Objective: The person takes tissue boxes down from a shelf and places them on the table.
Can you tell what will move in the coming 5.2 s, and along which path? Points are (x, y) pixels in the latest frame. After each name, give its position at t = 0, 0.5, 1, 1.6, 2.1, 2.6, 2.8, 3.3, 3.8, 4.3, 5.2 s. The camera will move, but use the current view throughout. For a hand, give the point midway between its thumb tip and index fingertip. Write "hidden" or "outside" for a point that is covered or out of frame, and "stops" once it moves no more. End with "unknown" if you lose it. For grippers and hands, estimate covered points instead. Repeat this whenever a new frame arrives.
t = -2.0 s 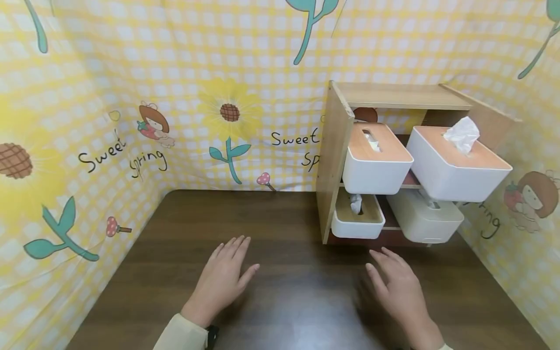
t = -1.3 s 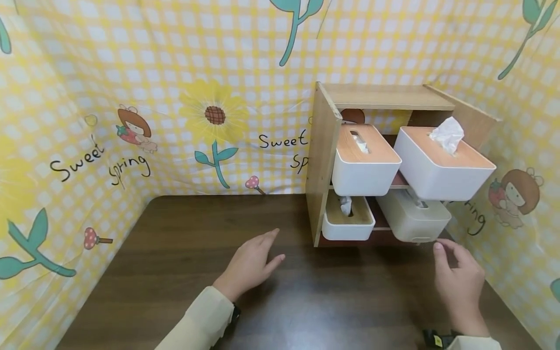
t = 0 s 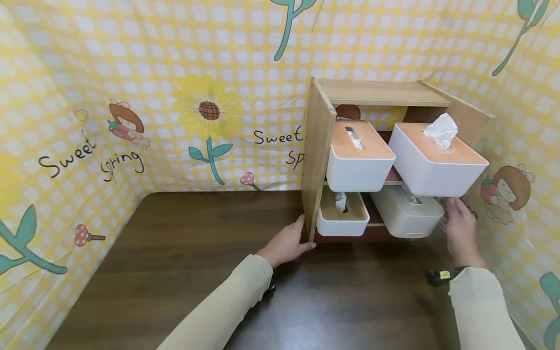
wooden shelf unit: (382, 163) (382, 163) (381, 163) (377, 164) (359, 165) (333, 168) (322, 169) (293, 171) (272, 171) (271, 169) (277, 165)
left hand: (300, 227) (304, 220) (304, 217) (298, 217) (281, 219) (259, 222) (248, 224) (225, 230) (208, 231) stops
right hand: (436, 194) (429, 193) (428, 193) (427, 194) (407, 195) (384, 198) (373, 200) (349, 199) (331, 195) stops

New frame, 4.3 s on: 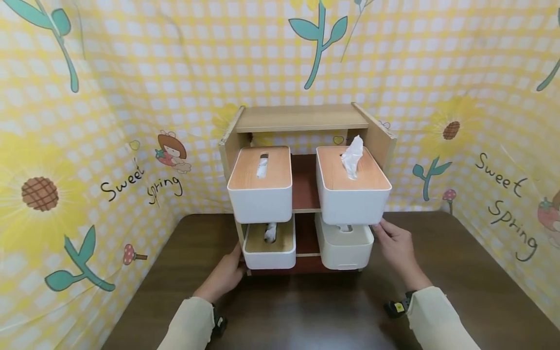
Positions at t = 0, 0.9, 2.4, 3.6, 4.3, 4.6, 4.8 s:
right hand: (363, 216) (366, 214) (368, 215) (371, 214) stops

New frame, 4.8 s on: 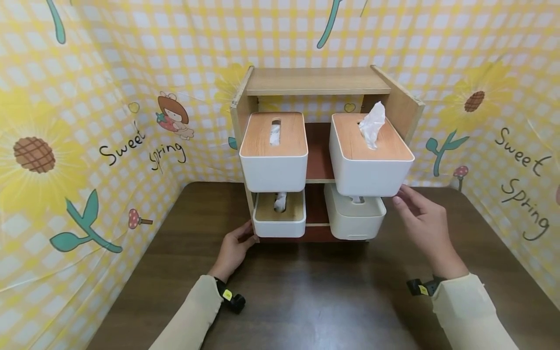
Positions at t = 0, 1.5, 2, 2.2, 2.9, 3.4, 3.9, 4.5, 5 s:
right hand: (385, 190) (400, 172) (400, 161) (397, 161) (372, 157) (357, 155) (346, 159) (339, 162) (337, 161)

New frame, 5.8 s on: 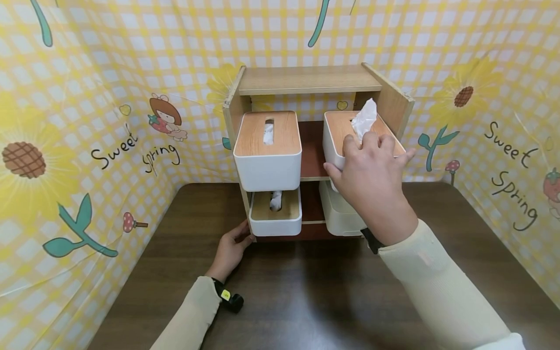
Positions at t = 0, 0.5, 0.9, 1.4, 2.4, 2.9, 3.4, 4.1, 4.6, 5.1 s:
white tissue box with wooden lid and tissue sticking up: (363, 152) (362, 151) (363, 151) (362, 151) (363, 153) (363, 153) (365, 156) (366, 158) (369, 162) (375, 167)
right hand: (327, 154) (330, 160) (336, 162) (339, 162) (340, 165) (338, 165) (342, 167) (351, 177) (359, 179) (373, 184)

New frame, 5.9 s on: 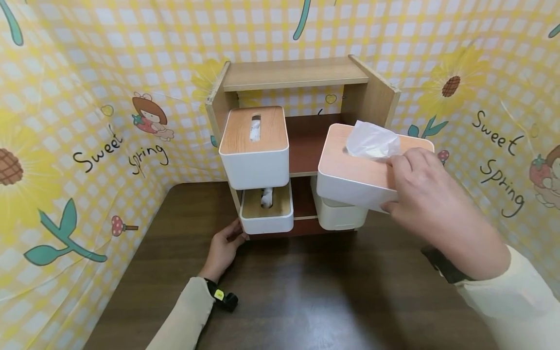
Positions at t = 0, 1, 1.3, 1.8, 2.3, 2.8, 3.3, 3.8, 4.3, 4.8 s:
white tissue box with wooden lid and tissue sticking up: (374, 167) (385, 171) (387, 173) (393, 177) (401, 182) (412, 183) (417, 187) (426, 191) (433, 195) (436, 198)
right hand: (380, 182) (390, 188) (393, 189) (401, 192) (409, 198) (421, 201) (426, 203) (437, 206) (444, 210) (446, 213)

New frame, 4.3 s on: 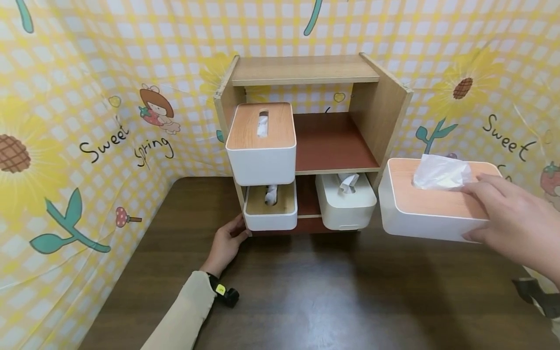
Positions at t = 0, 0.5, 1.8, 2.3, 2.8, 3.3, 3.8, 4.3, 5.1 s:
white tissue box with wooden lid and tissue sticking up: (441, 198) (445, 202) (442, 211) (440, 212) (434, 215) (427, 219) (423, 221) (417, 223) (413, 227)
right hand: (452, 214) (454, 217) (448, 223) (445, 224) (439, 227) (432, 228) (427, 229) (423, 230) (419, 232)

